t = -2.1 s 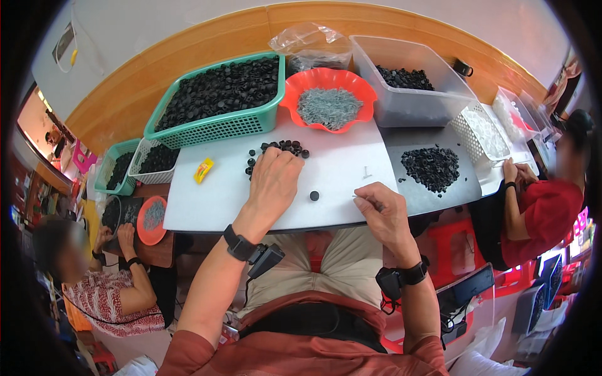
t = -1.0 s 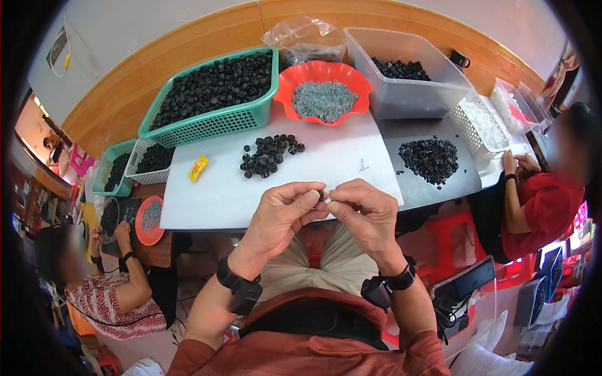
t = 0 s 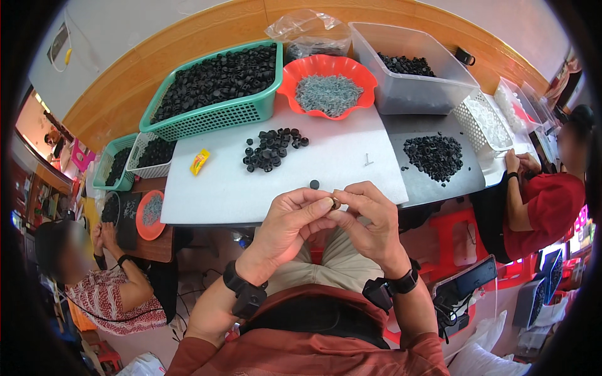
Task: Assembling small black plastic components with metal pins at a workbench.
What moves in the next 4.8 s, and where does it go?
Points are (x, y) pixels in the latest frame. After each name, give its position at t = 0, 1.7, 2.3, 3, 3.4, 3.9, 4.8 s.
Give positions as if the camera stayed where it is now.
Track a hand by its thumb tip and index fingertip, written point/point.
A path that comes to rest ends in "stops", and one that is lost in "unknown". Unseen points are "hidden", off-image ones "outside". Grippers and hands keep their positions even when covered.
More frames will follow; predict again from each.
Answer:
black plastic cap: (335, 203) (339, 202) (362, 193) (356, 195) (349, 194) (338, 187) (329, 187)
small metal pin: hidden hidden (355, 190) (350, 192) (343, 192) (333, 186) hidden
left hand: (324, 202)/(331, 197) (328, 201)/(330, 193) (311, 192)/(310, 178) (315, 187)/(320, 177) (305, 182)/(313, 172) (304, 181)/(313, 173) (308, 184)/(317, 175)
right hand: (333, 213)/(334, 194) (335, 208)/(344, 196) (357, 200)/(365, 190) (351, 202)/(359, 190) (346, 201)/(354, 188) (337, 195)/(343, 182) (328, 195)/(335, 181)

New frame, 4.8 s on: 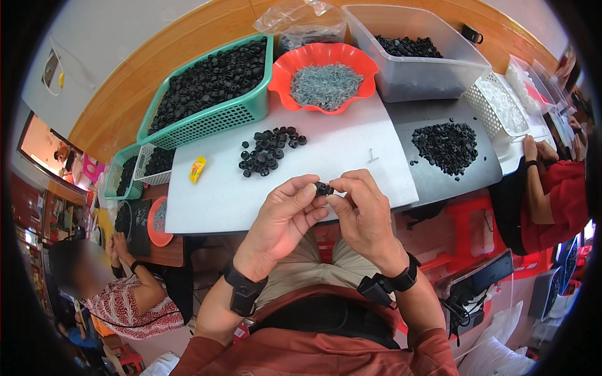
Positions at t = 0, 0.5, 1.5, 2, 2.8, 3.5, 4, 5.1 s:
black plastic cap: (328, 190) (330, 192) (334, 195) (335, 197) (339, 201) (341, 201) (348, 203) (352, 187)
black plastic cap: (320, 189) (324, 190) (329, 193) (330, 195) (335, 199) (337, 200) (343, 202) (348, 186)
left hand: (306, 188)/(316, 177) (310, 191)/(320, 181) (318, 195)/(328, 183) (322, 198)/(330, 187) (328, 204)/(335, 190) (329, 204)/(335, 193) (333, 204)/(333, 193) (337, 198)/(340, 187)
right hand: (329, 199)/(335, 184) (329, 201)/(334, 185) (333, 203)/(337, 187) (339, 202)/(338, 190) (340, 204)/(343, 193) (340, 208)/(340, 187) (339, 208)/(337, 193) (344, 197)/(344, 181)

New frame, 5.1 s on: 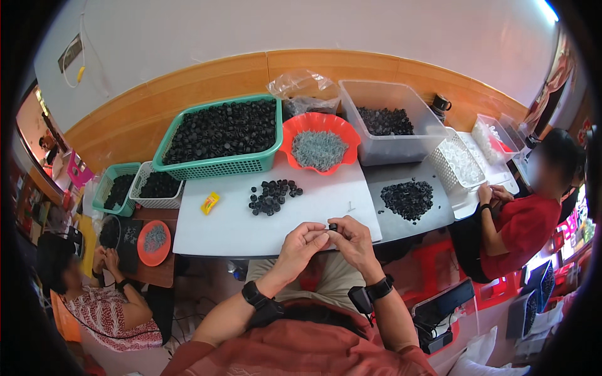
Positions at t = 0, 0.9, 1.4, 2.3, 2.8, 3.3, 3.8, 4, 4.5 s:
black plastic cap: hidden hidden hidden hidden hidden (257, 212) (281, 225) (285, 226) (293, 230)
small metal pin: (352, 210) (352, 210) (352, 210) (352, 210) (352, 210) (352, 210) (352, 210) (352, 210) (335, 217)
left hand: (324, 235)/(325, 228) (326, 233)/(328, 226) (273, 164)/(270, 158) (269, 217)/(264, 204) (262, 220)/(256, 205) (260, 218)/(258, 208) (282, 229)/(280, 221) (293, 231)/(292, 224) (295, 235)/(293, 227)
right hand: (328, 235)/(329, 223) (328, 243)/(326, 227) (329, 241)/(329, 226) (329, 239)/(327, 228) (328, 239)/(326, 228) (329, 238)/(327, 228) (349, 222)/(351, 212) (358, 213)/(356, 200) (358, 213)/(353, 202)

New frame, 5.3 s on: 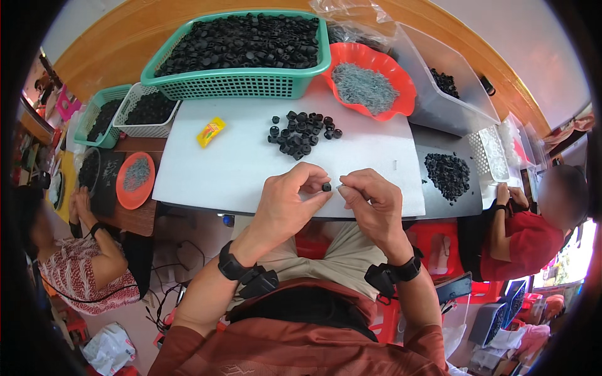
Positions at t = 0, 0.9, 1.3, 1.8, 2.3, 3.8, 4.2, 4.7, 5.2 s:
black plastic cap: (326, 187) (327, 189) (329, 190) (338, 191) (339, 185) (359, 179) (369, 175) (368, 176) (363, 177)
small metal pin: (340, 186) hidden hidden hidden hidden (355, 176) (365, 172) (365, 172) (360, 174)
black plastic cap: hidden hidden hidden hidden hidden hidden (327, 177) (339, 182) (352, 186)
left hand: (327, 195)/(323, 178) (327, 196)/(323, 177) (330, 198)/(331, 179) (331, 190)/(336, 175) (330, 183)/(337, 176) (310, 159)/(312, 148) (325, 182)/(328, 174) (325, 181)/(328, 174) (346, 189)/(347, 181)
right hand: (342, 192)/(341, 183) (339, 199)/(331, 183) (334, 199)/(332, 182) (334, 198)/(336, 178) (334, 195)/(344, 181) (356, 186)/(359, 174) (369, 181)/(367, 171) (367, 182)/(366, 170) (363, 183)/(363, 172)

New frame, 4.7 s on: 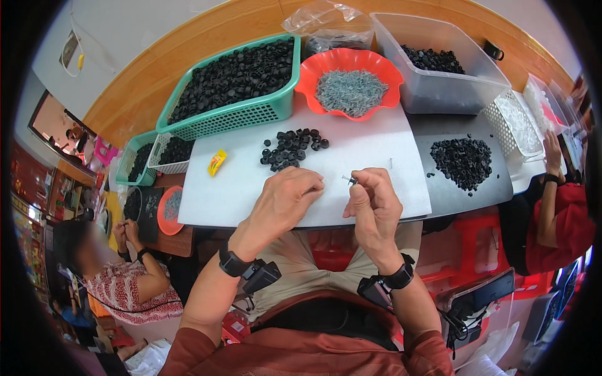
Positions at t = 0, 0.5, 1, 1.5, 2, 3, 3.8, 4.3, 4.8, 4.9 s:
black plastic cap: (328, 191) (339, 193) (344, 194) (335, 181) (334, 179) (342, 177) (341, 175) (337, 170) (331, 164) (329, 163)
left hand: (317, 192)/(319, 184) (332, 197)/(334, 189) (335, 195)/(340, 189) (336, 187)/(337, 177) (333, 186)/(333, 175) (338, 180)/(343, 170) (338, 178)/(340, 167) (337, 174)/(338, 165) (333, 171)/(332, 161) (331, 170)/(329, 159)

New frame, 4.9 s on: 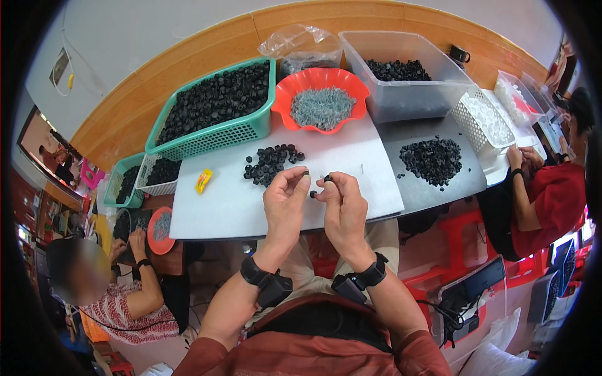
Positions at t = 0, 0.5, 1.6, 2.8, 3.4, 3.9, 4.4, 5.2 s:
black plastic cap: (327, 179) (328, 177) (333, 174) (331, 182) (328, 183) (324, 186) (319, 188) (312, 192)
black plastic cap: (306, 173) (295, 179) (304, 176) (306, 187) stops
left hand: (308, 179)/(306, 170) (296, 185)/(293, 176) (298, 180)/(300, 170) (296, 188)/(302, 178) (299, 190)/(304, 180) (297, 189)/(304, 181) (293, 189)/(300, 179) (297, 192)/(303, 182)
right hand: (327, 184)/(330, 177) (327, 183)/(329, 177) (334, 179)/(332, 173) (331, 187)/(330, 180) (328, 188)/(327, 181) (324, 191)/(324, 182) (319, 195)/(320, 186) (314, 196)/(313, 186)

